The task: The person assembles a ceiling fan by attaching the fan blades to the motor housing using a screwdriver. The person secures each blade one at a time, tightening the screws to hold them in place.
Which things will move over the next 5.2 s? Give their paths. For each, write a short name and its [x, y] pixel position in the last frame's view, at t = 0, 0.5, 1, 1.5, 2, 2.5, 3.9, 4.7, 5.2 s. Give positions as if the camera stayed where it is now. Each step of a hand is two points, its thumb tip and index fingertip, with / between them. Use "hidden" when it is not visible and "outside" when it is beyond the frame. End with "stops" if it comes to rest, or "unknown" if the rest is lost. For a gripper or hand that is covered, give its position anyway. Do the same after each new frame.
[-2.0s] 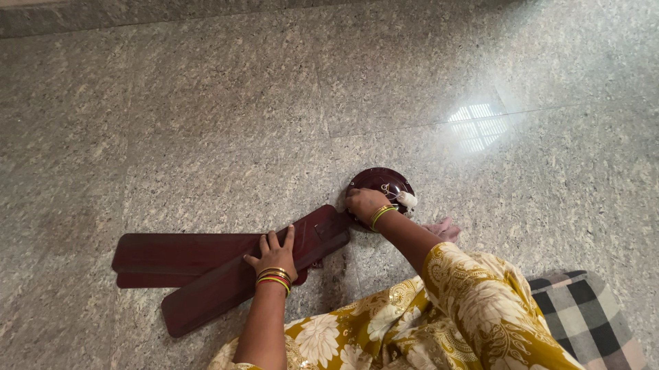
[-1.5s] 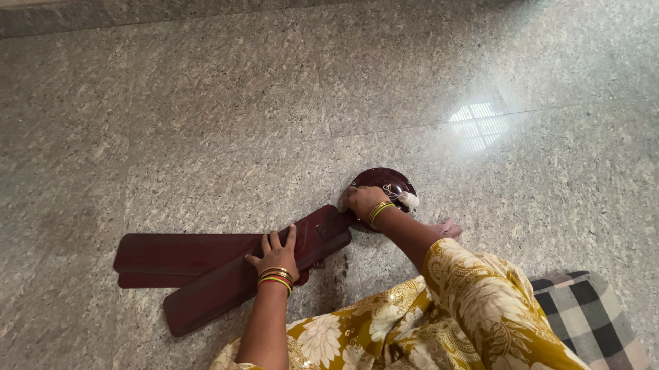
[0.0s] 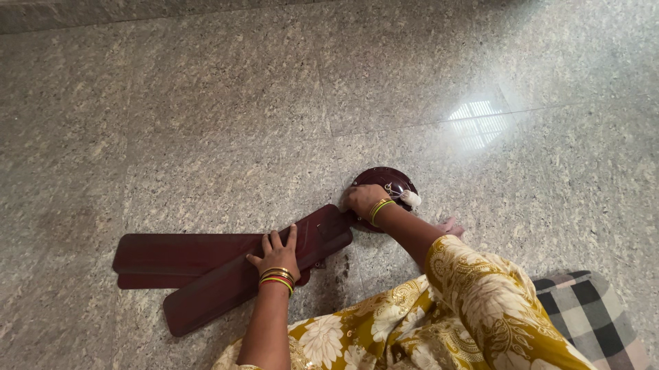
left hand: [292, 271]/[292, 224] [294, 271]/[292, 224] [293, 272]/[292, 224] [292, 272]/[292, 224] [292, 273]/[292, 224] [291, 273]/[292, 224] [354, 259]/[344, 219] [338, 238]/[343, 212] [338, 237]/[343, 215]
right hand: [353, 207]/[341, 212] [351, 208]/[351, 203] [360, 207]/[349, 201] [353, 208]/[348, 206] [353, 205]/[346, 206] [357, 208]/[348, 207] [352, 214]/[348, 204] [351, 211]/[352, 201] [345, 207]/[347, 197]

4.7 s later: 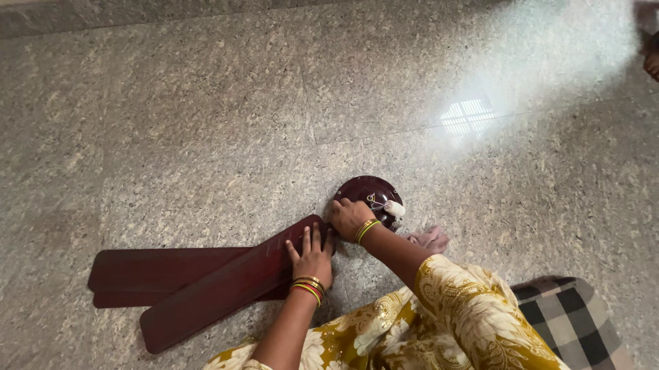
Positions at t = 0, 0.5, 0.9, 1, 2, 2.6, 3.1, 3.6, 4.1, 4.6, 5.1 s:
small metal screw: hidden hidden hidden hidden hidden [339, 239] [346, 238] [346, 224] hidden hidden hidden
left hand: [324, 257]/[329, 230] [324, 256]/[329, 232] [332, 269]/[330, 233] [333, 268]/[329, 231] [335, 254]/[332, 256] [334, 241]/[328, 236] [340, 247]/[340, 237] [313, 272]/[306, 226] stops
right hand: [337, 228]/[339, 216] [332, 223]/[334, 212] [341, 228]/[338, 223] [349, 232]/[342, 225] [364, 272]/[357, 269] [341, 241]/[337, 240] [344, 235]/[346, 233] [348, 223]/[345, 217] [345, 218]/[341, 218] [348, 220]/[343, 221] [348, 223]/[342, 222]

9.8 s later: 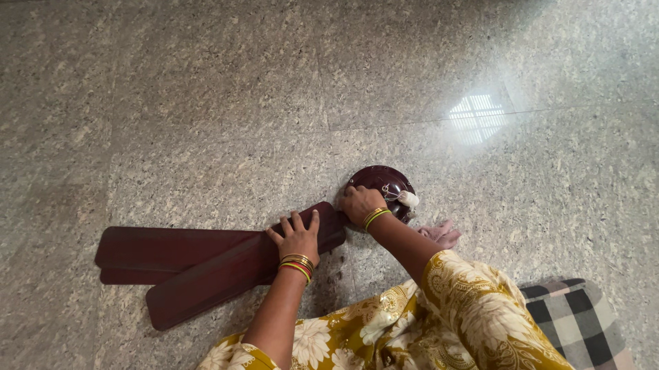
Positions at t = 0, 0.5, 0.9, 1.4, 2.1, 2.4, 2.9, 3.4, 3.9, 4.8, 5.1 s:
maroon fan blade: [245, 266] [245, 267] [245, 266] [245, 266] [245, 265] [245, 265] [245, 265] [245, 266] [249, 273] [274, 270] [274, 270]
left hand: [310, 251]/[314, 211] [309, 250]/[313, 212] [310, 250]/[314, 211] [310, 252]/[314, 211] [310, 251]/[314, 210] [309, 251]/[314, 211] [309, 250]/[313, 211] [308, 248]/[313, 212] [316, 259]/[314, 214] [337, 267]/[333, 243] [339, 267]/[333, 247]
right hand: [345, 207]/[343, 205] [343, 192]/[345, 189] [348, 208]/[341, 209] [349, 212]/[338, 208] [349, 207]/[346, 204] [347, 208]/[338, 208] [346, 208]/[338, 207] [344, 207]/[338, 207] [359, 256]/[360, 254] [371, 245]/[371, 241] [388, 241]/[388, 236]

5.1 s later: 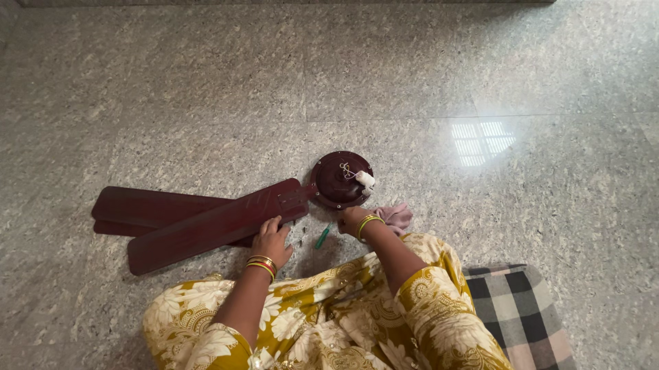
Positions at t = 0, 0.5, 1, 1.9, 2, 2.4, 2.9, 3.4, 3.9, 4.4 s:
left hand: [291, 248]/[288, 229] [291, 249]/[289, 233] [292, 250]/[289, 234] [292, 251]/[289, 236] [292, 251]/[289, 235] [291, 247]/[290, 237] [286, 253]/[289, 245] stops
right hand: [342, 231]/[344, 228] [363, 200]/[363, 196] [368, 190]/[368, 188] [373, 193]/[371, 189] [365, 198]/[364, 196] [340, 228]/[338, 224] [332, 247]/[330, 242] stops

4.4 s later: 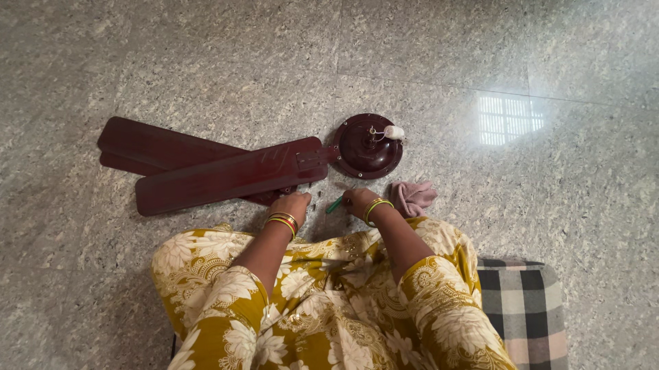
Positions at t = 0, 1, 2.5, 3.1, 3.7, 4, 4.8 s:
maroon fan blade: [232, 177] [232, 177] [232, 177] [216, 180] [206, 180] stops
left hand: [299, 204]/[306, 204] [303, 206]/[306, 198] [312, 199]/[311, 194] [303, 188]/[300, 173] [291, 190]/[285, 147] [289, 194]/[286, 146] [284, 174]/[293, 151]
right hand: [346, 209]/[344, 202] [334, 201]/[332, 195] [321, 196]/[322, 195] [333, 191]/[333, 185] [334, 168]/[335, 163] [327, 158]/[326, 155] [331, 151]/[329, 154]

